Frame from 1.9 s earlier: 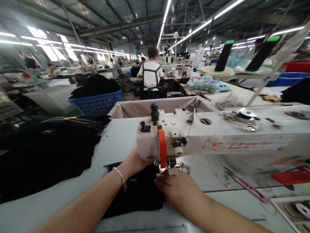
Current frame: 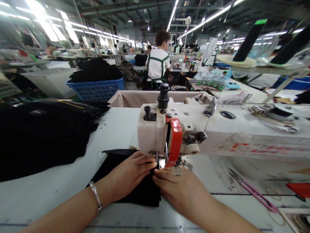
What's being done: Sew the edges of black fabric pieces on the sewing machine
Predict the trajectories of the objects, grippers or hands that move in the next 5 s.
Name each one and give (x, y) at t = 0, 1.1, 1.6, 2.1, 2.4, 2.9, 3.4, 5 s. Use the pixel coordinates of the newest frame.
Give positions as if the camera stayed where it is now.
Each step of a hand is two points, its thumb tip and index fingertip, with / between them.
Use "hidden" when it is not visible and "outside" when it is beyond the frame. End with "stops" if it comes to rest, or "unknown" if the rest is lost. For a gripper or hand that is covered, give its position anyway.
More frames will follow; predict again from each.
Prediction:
black fabric piece with gold zipper: (128, 178) (125, 174) (126, 173) (125, 175) (125, 171) (128, 163) (128, 165) (128, 159)
left hand: (148, 174)/(158, 168) (142, 184)/(154, 174) (144, 175)/(150, 168) (151, 186)/(162, 179) (152, 185)/(163, 178) (153, 182)/(158, 186) (154, 182)/(159, 186) (153, 178)/(161, 175)
right hand: (164, 186)/(153, 181) (157, 203)/(157, 201) (164, 190)/(153, 186) (160, 196)/(160, 202) (159, 196)/(156, 200) (158, 193)/(154, 197) (167, 197)/(165, 201) (167, 197)/(156, 188)

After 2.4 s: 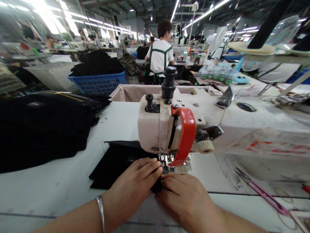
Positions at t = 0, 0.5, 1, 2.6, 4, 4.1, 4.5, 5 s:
black fabric piece with gold zipper: (126, 166) (129, 158) (129, 160) (129, 154) (129, 152) stops
left hand: (153, 181)/(165, 174) (154, 178)/(159, 182) (156, 178)/(160, 182) (154, 174)/(163, 171) (155, 168)/(160, 173) (154, 167)/(160, 172) (154, 170)/(162, 172) (151, 173)/(160, 173)
right hand: (161, 193)/(157, 197) (159, 190)/(155, 193) (169, 194)/(166, 198) (169, 194)/(158, 184) (173, 186)/(165, 183) (175, 184)/(168, 185) (173, 186)/(161, 175) (173, 186)/(162, 177)

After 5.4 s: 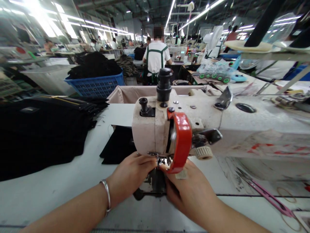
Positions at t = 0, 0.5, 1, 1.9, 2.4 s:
black fabric piece with gold zipper: (127, 148) (126, 147) (121, 205) (143, 210) (145, 208)
left hand: (148, 164)/(158, 168) (146, 158)/(154, 163) (143, 173)/(151, 171) (147, 176)/(159, 169) (145, 179)/(158, 177)
right hand: (170, 179)/(165, 180) (169, 178)/(160, 170) (168, 182)/(159, 172) (167, 188)/(156, 174) (167, 187)/(164, 187)

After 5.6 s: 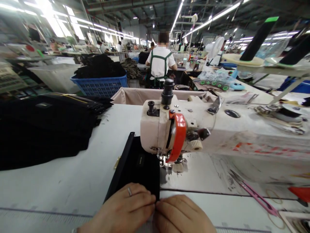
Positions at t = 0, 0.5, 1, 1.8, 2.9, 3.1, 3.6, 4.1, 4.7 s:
black fabric piece with gold zipper: (137, 172) (137, 157) (137, 145) (127, 186) (129, 186) (129, 181) (130, 174) (130, 167) (130, 142)
left hand: (152, 210)/(160, 211) (149, 183)/(160, 185) unknown

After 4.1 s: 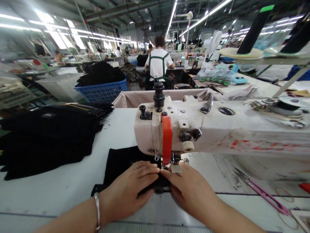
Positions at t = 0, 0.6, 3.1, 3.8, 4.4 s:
black fabric piece with gold zipper: (132, 170) (131, 145) (131, 149) (132, 150) (135, 147)
left hand: (150, 187)/(161, 177) (150, 169)/(155, 164) (156, 163)/(160, 166) (156, 161)/(160, 163) (126, 135)/(125, 134)
right hand: (174, 181)/(160, 173) (176, 170)/(171, 169) (168, 168)/(162, 165) (167, 167)/(163, 167) (167, 167)/(160, 165)

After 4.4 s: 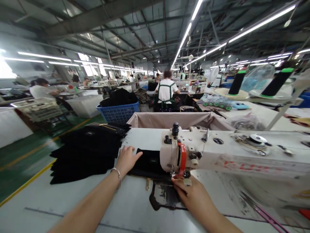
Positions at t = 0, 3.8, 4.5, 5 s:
black fabric piece with gold zipper: (150, 164) (107, 153) (124, 227) outside
left hand: (142, 152)/(141, 152) (112, 160)/(118, 152) (136, 195)/(139, 192) outside/(142, 223)

